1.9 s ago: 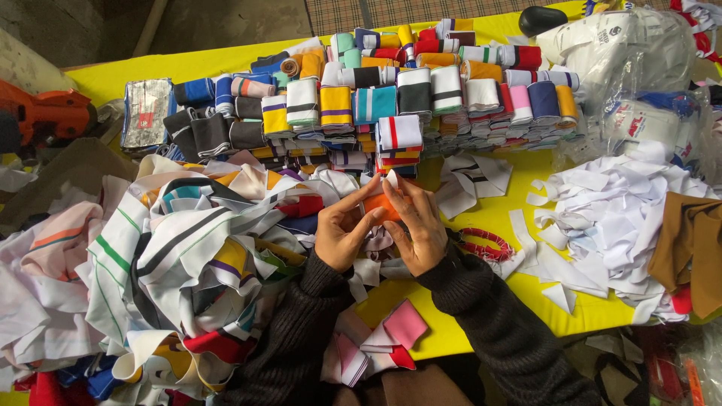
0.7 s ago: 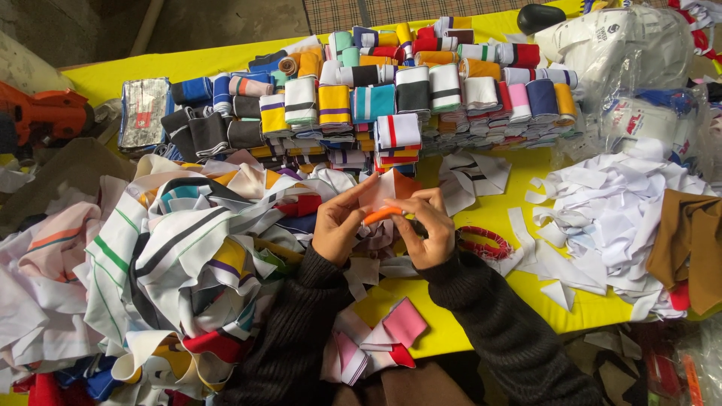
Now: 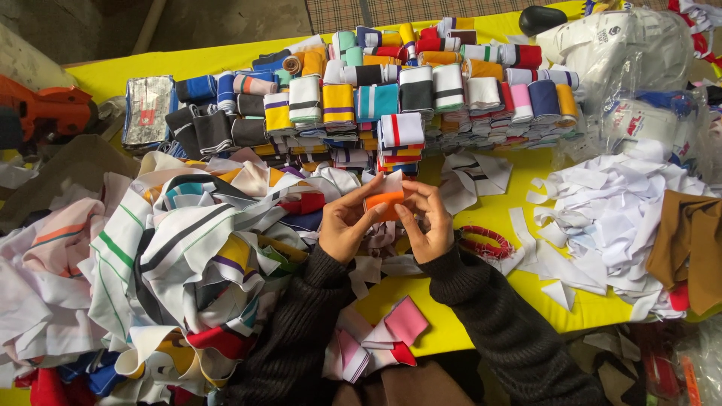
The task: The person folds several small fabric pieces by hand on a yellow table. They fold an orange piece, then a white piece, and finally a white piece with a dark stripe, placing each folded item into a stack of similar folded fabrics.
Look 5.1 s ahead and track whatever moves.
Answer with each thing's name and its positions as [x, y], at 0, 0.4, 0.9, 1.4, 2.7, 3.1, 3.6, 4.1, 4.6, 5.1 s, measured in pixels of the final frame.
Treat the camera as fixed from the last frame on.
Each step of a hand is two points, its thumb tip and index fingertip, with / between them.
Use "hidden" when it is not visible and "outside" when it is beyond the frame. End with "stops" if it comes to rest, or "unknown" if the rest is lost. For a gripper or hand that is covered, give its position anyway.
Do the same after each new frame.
left hand: [385, 206]/[378, 172] [377, 201]/[370, 170] [375, 203]/[373, 174] [394, 220]/[384, 177] [375, 205]/[371, 172] [393, 216]/[389, 175] [384, 205]/[381, 174] [381, 209]/[375, 171] [399, 223]/[391, 177] [380, 205]/[374, 166]
right hand: [401, 205]/[405, 185] [375, 222]/[402, 169] [389, 215]/[381, 207] [405, 205]/[400, 191] [395, 220]/[386, 210] [407, 204]/[411, 186] [392, 218]/[386, 183] [401, 212]/[390, 206] [409, 204]/[402, 188] [392, 215]/[411, 169]

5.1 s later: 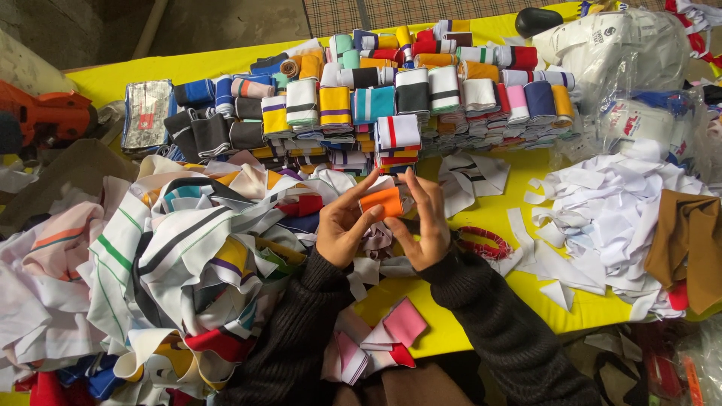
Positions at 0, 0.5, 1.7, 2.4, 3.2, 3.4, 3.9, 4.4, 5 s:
left hand: [378, 207]/[372, 168] [380, 207]/[375, 172] [391, 220]/[383, 175] [377, 202]/[374, 170] [377, 209]/[369, 171] [373, 203]/[372, 170] [383, 212]/[360, 169] [388, 214]/[363, 164] [390, 214]/[372, 170]
right hand: [390, 216]/[409, 170] [371, 235]/[399, 178] [407, 203]/[403, 190] [388, 221]/[415, 172] [395, 219]/[386, 214] [395, 217]/[392, 208] [397, 211]/[405, 195] [397, 210]/[416, 203] [398, 208]/[404, 207]

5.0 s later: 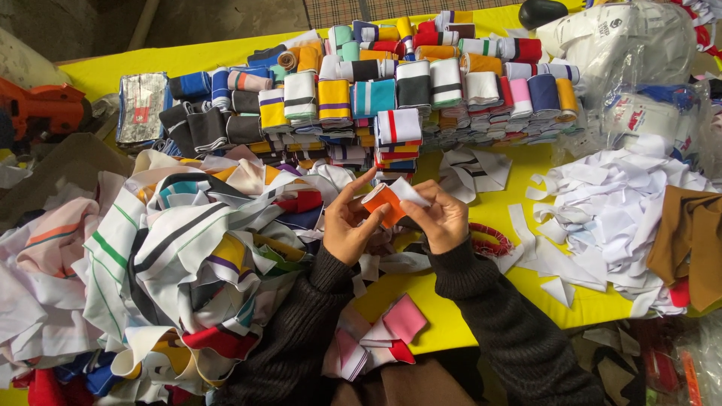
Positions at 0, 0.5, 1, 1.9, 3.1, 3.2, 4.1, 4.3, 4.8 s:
orange and white fabric strip: [389, 202] [384, 196] [386, 196] [387, 212] [426, 79] [420, 79] [416, 82] stops
white fabric strip with dark stripe: hidden hidden hidden hidden [396, 200] [396, 200] [396, 200] [374, 203] [398, 187]
left hand: [393, 209]/[375, 165] [374, 202]/[370, 159] [391, 208]/[374, 169] [384, 204]/[371, 169] [364, 186]/[358, 161] [362, 187]/[357, 162] [337, 180]/[333, 160] [331, 179]/[328, 161] [335, 180]/[336, 162]
right hand: [401, 203]/[407, 202] [397, 205]/[394, 191] [392, 207]/[395, 198] [391, 213]/[389, 190] [431, 88]/[437, 78] [427, 86]/[430, 76] [424, 136]/[422, 137] [366, 216]/[374, 203] [413, 181]/[410, 178]

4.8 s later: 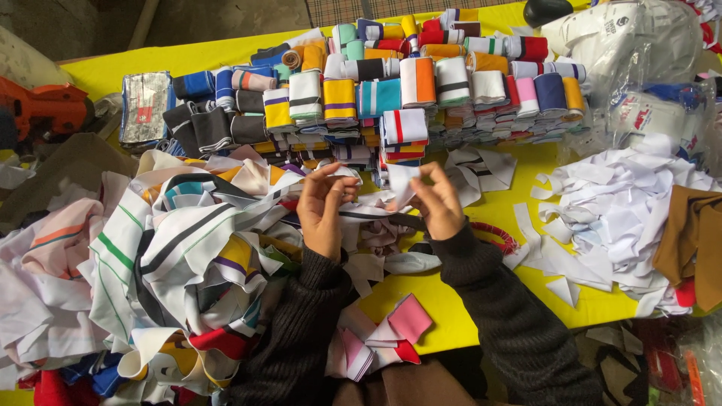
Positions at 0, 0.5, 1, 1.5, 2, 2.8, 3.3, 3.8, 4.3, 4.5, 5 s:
white fabric strip with dark stripe: [399, 187] [437, 200] [428, 181] [454, 181] [411, 193] [388, 185] [372, 201] [375, 207] [377, 197] stops
left hand: [336, 181]/[337, 163] [378, 214]/[377, 210] [385, 204]/[382, 202] [380, 213]/[372, 209] [381, 200]/[379, 183] [361, 190]/[371, 190] [366, 189]/[368, 186] [365, 193]/[368, 192] [364, 197]/[373, 188] [366, 197]/[377, 188] [389, 205]/[385, 180]
right hand: [415, 182]/[411, 178] [485, 155]/[483, 152] [445, 179]/[437, 167] [514, 163]/[518, 158] [426, 184]/[417, 165] [409, 222]/[408, 153] [392, 201]/[386, 192] [382, 218]/[370, 217] [388, 204]/[392, 201] stops

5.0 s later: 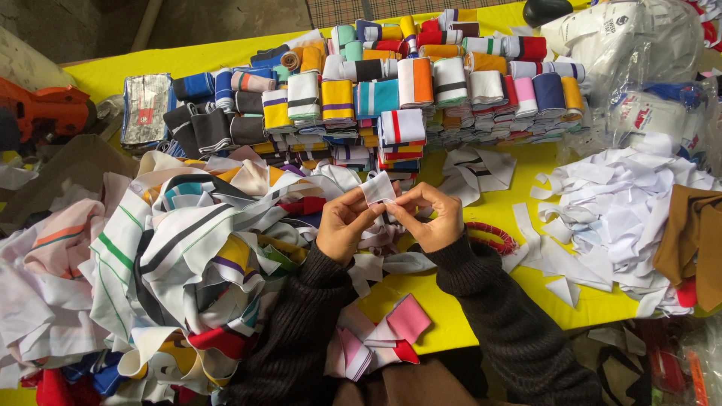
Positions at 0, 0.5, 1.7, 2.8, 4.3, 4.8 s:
left hand: [388, 205]/[385, 179] [374, 201]/[369, 175] [379, 207]/[381, 197] [367, 196]/[367, 182] [373, 195]/[378, 181] [362, 195]/[370, 184]
right hand: [387, 205]/[393, 206] [386, 213]/[381, 195] [388, 201]/[388, 197] [380, 217]/[373, 214] [380, 213]/[378, 189] [386, 213]/[378, 207]

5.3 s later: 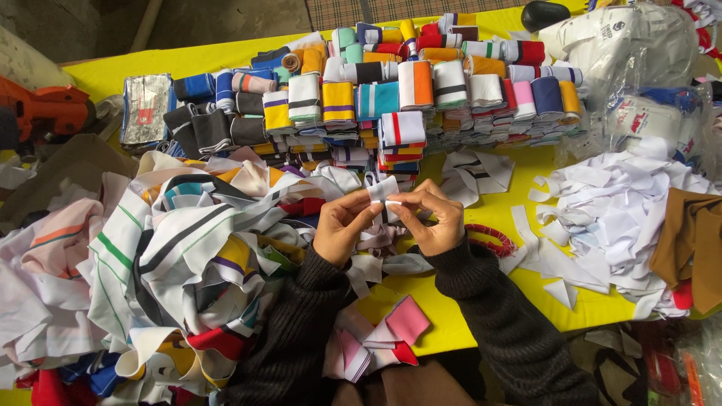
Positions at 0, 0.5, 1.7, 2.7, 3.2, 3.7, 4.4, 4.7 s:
white fabric strip with dark stripe: [384, 197] [383, 196] [380, 200] [370, 190] [375, 195] [379, 196] [377, 193] [373, 191]
left hand: [381, 207]/[381, 187] [383, 207]/[382, 186] [365, 198]/[375, 190] [365, 193]/[365, 176] [364, 198]/[364, 184] [377, 203]/[376, 184] [377, 203]/[374, 182] [375, 196]/[370, 176]
right hand: [391, 205]/[389, 199] [395, 198]/[396, 186] [391, 205]/[386, 198] [361, 228]/[379, 173] [385, 213]/[375, 205] [393, 206]/[386, 197] [390, 203]/[397, 172] [366, 223]/[387, 169]

